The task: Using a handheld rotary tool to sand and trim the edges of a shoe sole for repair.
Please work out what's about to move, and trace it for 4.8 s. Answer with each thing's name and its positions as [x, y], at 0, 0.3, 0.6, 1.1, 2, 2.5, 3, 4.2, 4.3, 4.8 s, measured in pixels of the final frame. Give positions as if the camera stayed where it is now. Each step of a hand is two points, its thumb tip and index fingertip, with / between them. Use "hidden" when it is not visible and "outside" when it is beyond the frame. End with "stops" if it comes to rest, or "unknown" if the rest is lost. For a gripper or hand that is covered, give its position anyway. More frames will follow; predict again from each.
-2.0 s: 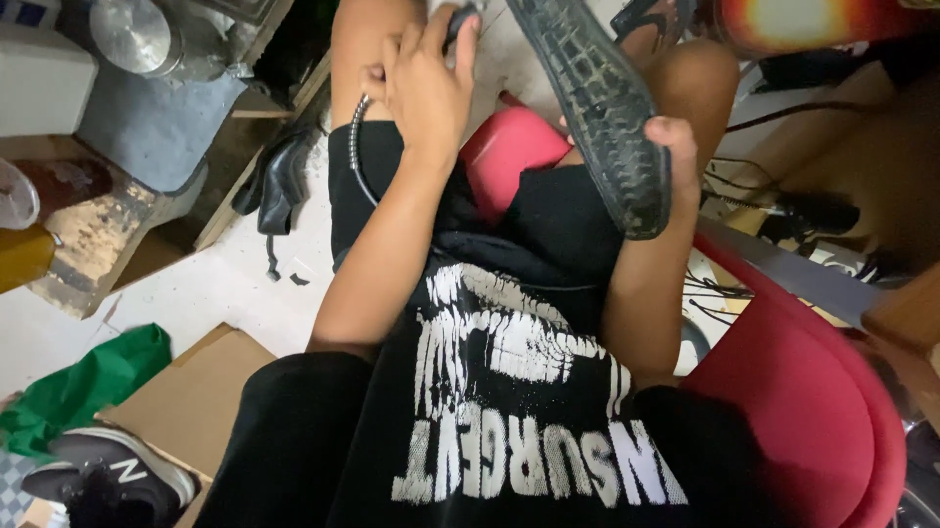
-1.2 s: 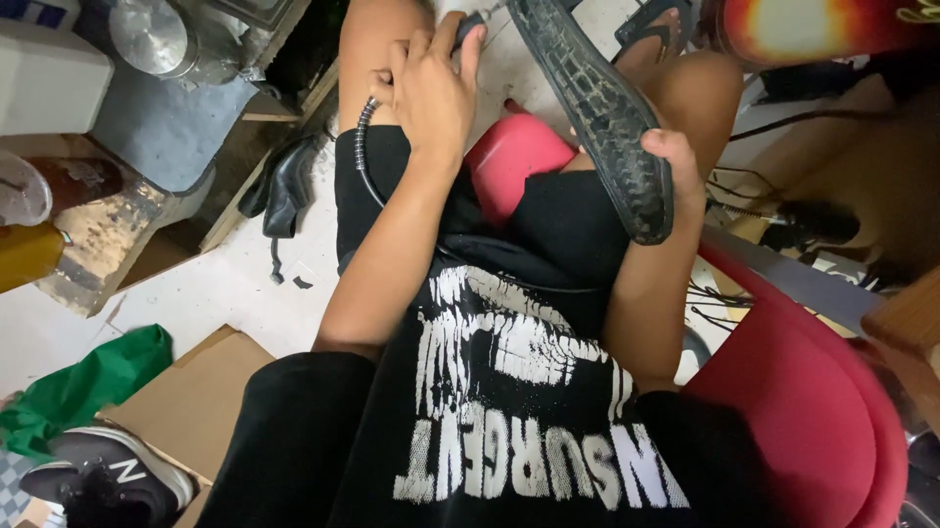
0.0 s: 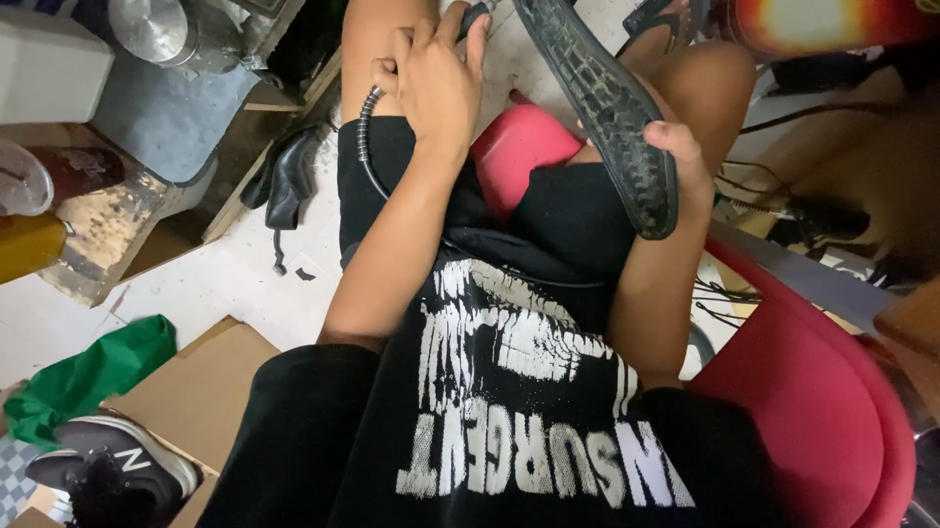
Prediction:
black rubber shoe sole: [605, 100] [608, 100] [617, 106] [670, 75] [761, 128] [730, 142] [730, 152] [747, 115] [750, 115] [748, 93]
rotary tool handpiece with flexible shaft: [442, 43] [440, 37] [400, 3] outside [473, 67] [506, 100] stops
left hand: [483, 22]/[464, 2] [478, 15]/outside outside outside [501, 54]/[493, 37] [551, 95]/[551, 75] [556, 91]/[552, 74] [550, 83]/[545, 67] stops
right hand: [646, 126]/[604, 75] [646, 125]/[599, 107] [692, 110]/[616, 90] [589, 123]/[591, 93] [645, 78]/[685, 42] [623, 82]/[657, 57] [623, 85]/[648, 64] [624, 76]/[627, 70] [625, 74]/[631, 63] [624, 73]/[634, 62]

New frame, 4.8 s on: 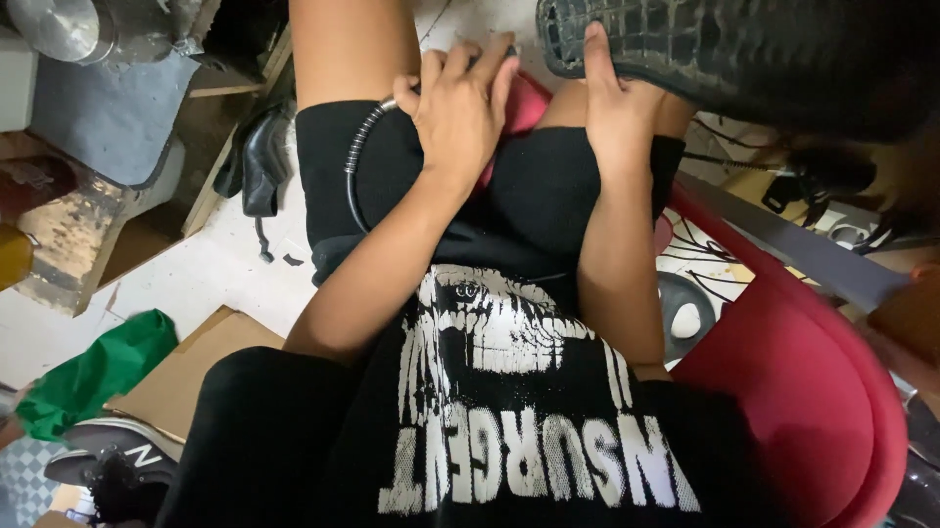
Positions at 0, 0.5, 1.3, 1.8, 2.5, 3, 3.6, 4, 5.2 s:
black rubber shoe sole: [734, 51] [720, 38] [699, 29] [726, 63] [737, 92] [731, 79] [696, 58] [685, 37] [640, 38]
rotary tool handpiece with flexible shaft: [464, 70] [458, 59] [458, 57] [469, 79] [470, 81] [470, 83] [457, 71] [455, 79] [415, 94]
left hand: [510, 57]/[505, 35] [503, 48]/[498, 25] [503, 40]/[497, 14] [519, 70]/[511, 47] [521, 72]/[517, 47] [522, 74]/[517, 51] [507, 56]/[500, 35] [505, 63]/[499, 47] [465, 84]/[464, 58]
right hand: [595, 37]/[606, 22] [588, 41]/[595, 29] [584, 36]/[587, 38] [590, 36]/[589, 31] [596, 44]/[606, 24] [594, 39]/[594, 25] [593, 42]/[596, 35] [589, 38]/[598, 29] [679, 41]/[603, 30]

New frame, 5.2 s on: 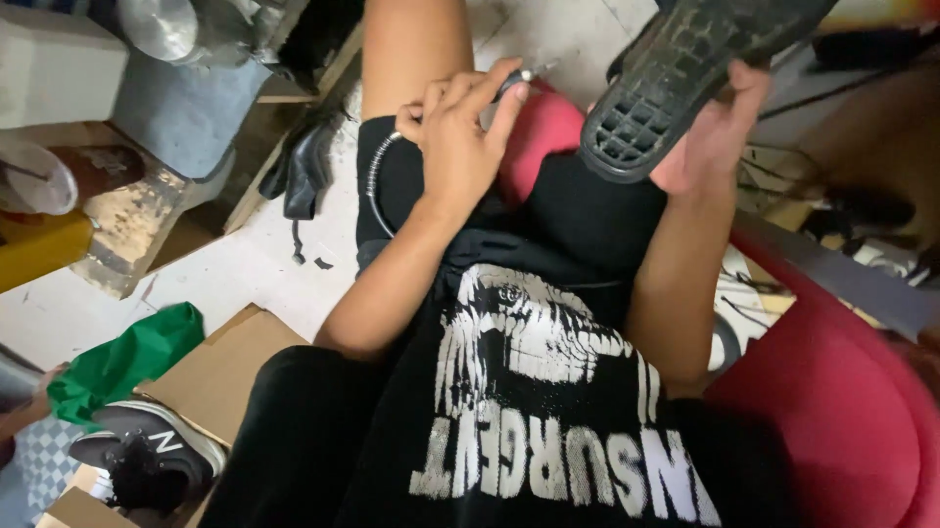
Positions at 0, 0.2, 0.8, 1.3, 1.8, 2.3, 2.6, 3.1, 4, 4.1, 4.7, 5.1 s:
black rubber shoe sole: [693, 59] [669, 94] [632, 111] [625, 113] [620, 101] [619, 96] [619, 94] [618, 87] [618, 89] [620, 84] [619, 85] [615, 78]
rotary tool handpiece with flexible shaft: [473, 100] [488, 106] [516, 148] [519, 132] [521, 143] [515, 116] [514, 113] [514, 129] [509, 107] [516, 126] [507, 107] [508, 112]
left hand: [523, 93]/[522, 69] [531, 106]/[532, 81] [562, 152]/[560, 132] [563, 136]/[557, 118] [564, 147]/[559, 128] [562, 122]/[555, 107] [561, 115]/[554, 99] [560, 122]/[553, 107] [556, 110]/[552, 95] [560, 121]/[553, 103] [557, 102]/[549, 88] [554, 103]/[547, 89]
right hand: [733, 63]/[657, 50] [728, 77]/[684, 58] [665, 80]/[623, 82] [656, 82]/[618, 83] [648, 75]/[621, 73] [643, 75]/[612, 68] [643, 76]/[602, 75] [641, 78]/[605, 79] [648, 80]/[606, 84] [648, 80]/[613, 85] [651, 81]/[611, 89] [646, 92]/[610, 104]

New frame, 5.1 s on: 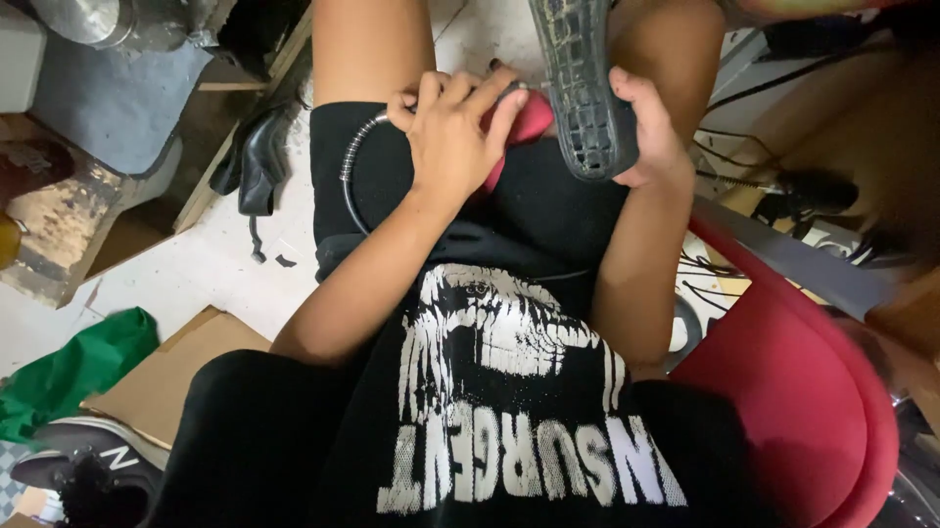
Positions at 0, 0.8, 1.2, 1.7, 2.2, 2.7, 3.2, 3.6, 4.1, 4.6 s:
black rubber shoe sole: [582, 62] [580, 61] [579, 63] [580, 52] [583, 60] [579, 64] [582, 66] [582, 65] [581, 69] [589, 82]
rotary tool handpiece with flexible shaft: [473, 97] [461, 63] [457, 53] [462, 76] [468, 98] [448, 36] [447, 43] [447, 53] [444, 38] [477, 94]
left hand: [520, 87]/[512, 73] [511, 61]/[505, 45] [507, 43]/[500, 27] [512, 64]/[506, 46] [523, 90]/[512, 73] [493, 20]/outside [490, 28]/[481, 7] [494, 38]/[486, 18] [491, 24]/[477, 2] [528, 89]/[521, 72]
right hand: [613, 76]/[577, 88] [607, 92]/[565, 76] [609, 99]/[561, 74] [614, 99]/[572, 84] [616, 99]/[576, 85] [617, 113]/[574, 93] [621, 114]/[596, 115] [625, 115]/[591, 98] [627, 115]/[595, 101] [622, 89]/[577, 82]

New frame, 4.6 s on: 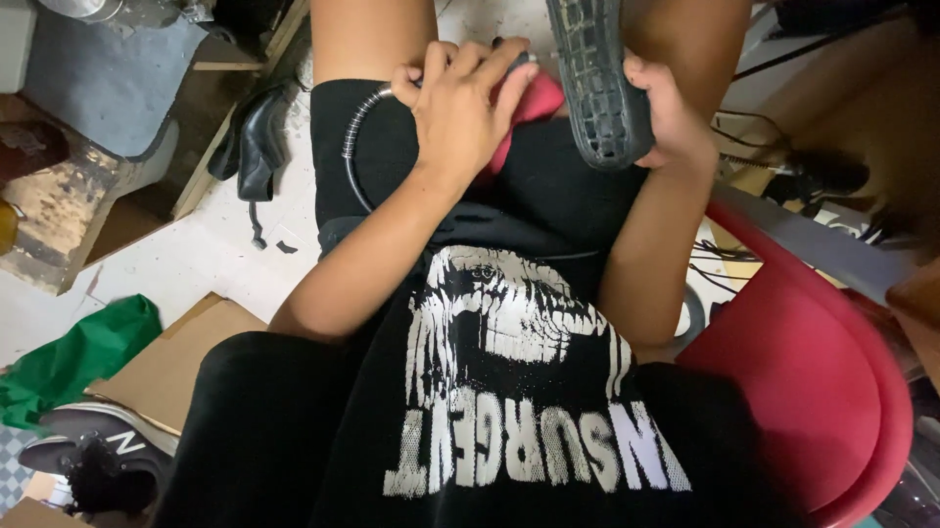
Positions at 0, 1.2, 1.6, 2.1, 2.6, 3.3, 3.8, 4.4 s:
black rubber shoe sole: [595, 59] [621, 61] [614, 69] [605, 76] [601, 68] [585, 63] [652, 35] [655, 14]
rotary tool handpiece with flexible shaft: [479, 72] [496, 120] [481, 90] [489, 89] [481, 69] [420, 8] outside outside
left hand: [532, 66]/[524, 48] [548, 123]/[543, 103] [534, 92]/[525, 75] [538, 88]/[531, 68] [534, 64]/[526, 45] outside/[450, 2] outside outside
right hand: [629, 65]/[583, 60] [670, 46]/[622, 53] [648, 54]/[591, 64] [642, 57]/[601, 62] [633, 64]/[583, 57] [634, 102]/[589, 89] [829, 62]/outside [656, 63]/[636, 16]

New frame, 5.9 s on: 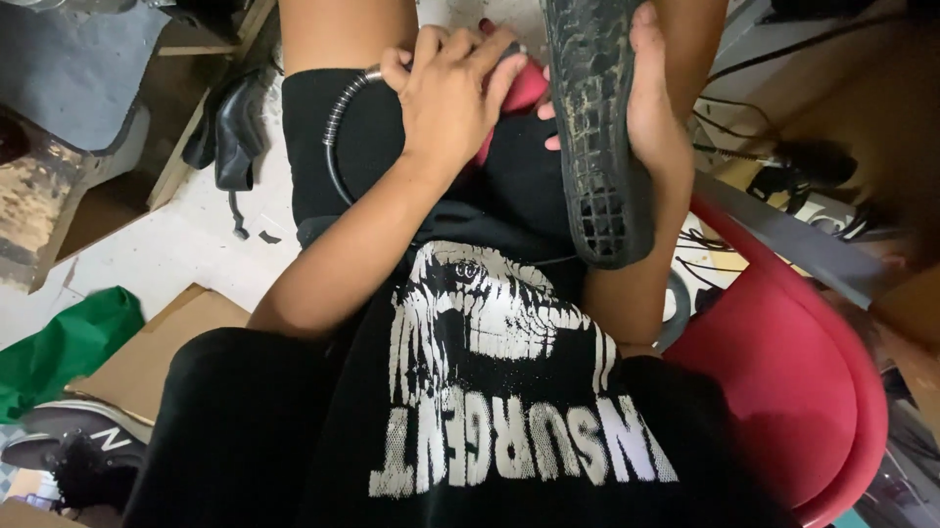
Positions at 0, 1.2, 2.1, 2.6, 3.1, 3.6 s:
rotary tool handpiece with flexible shaft: [467, 60] [462, 41] [459, 43] [442, 10] [461, 50] [463, 46]
left hand: [521, 57]/[510, 37] [515, 35]/[507, 18] [512, 32]/[502, 16] outside [516, 44]/[507, 26] [518, 39]/[508, 20]
right hand: [646, 17]/[544, 61] [666, 21]/[556, 73] [651, 21]/[550, 90] [647, 23]/[552, 90] [656, 16]/[555, 78] [667, 19]/[558, 76]

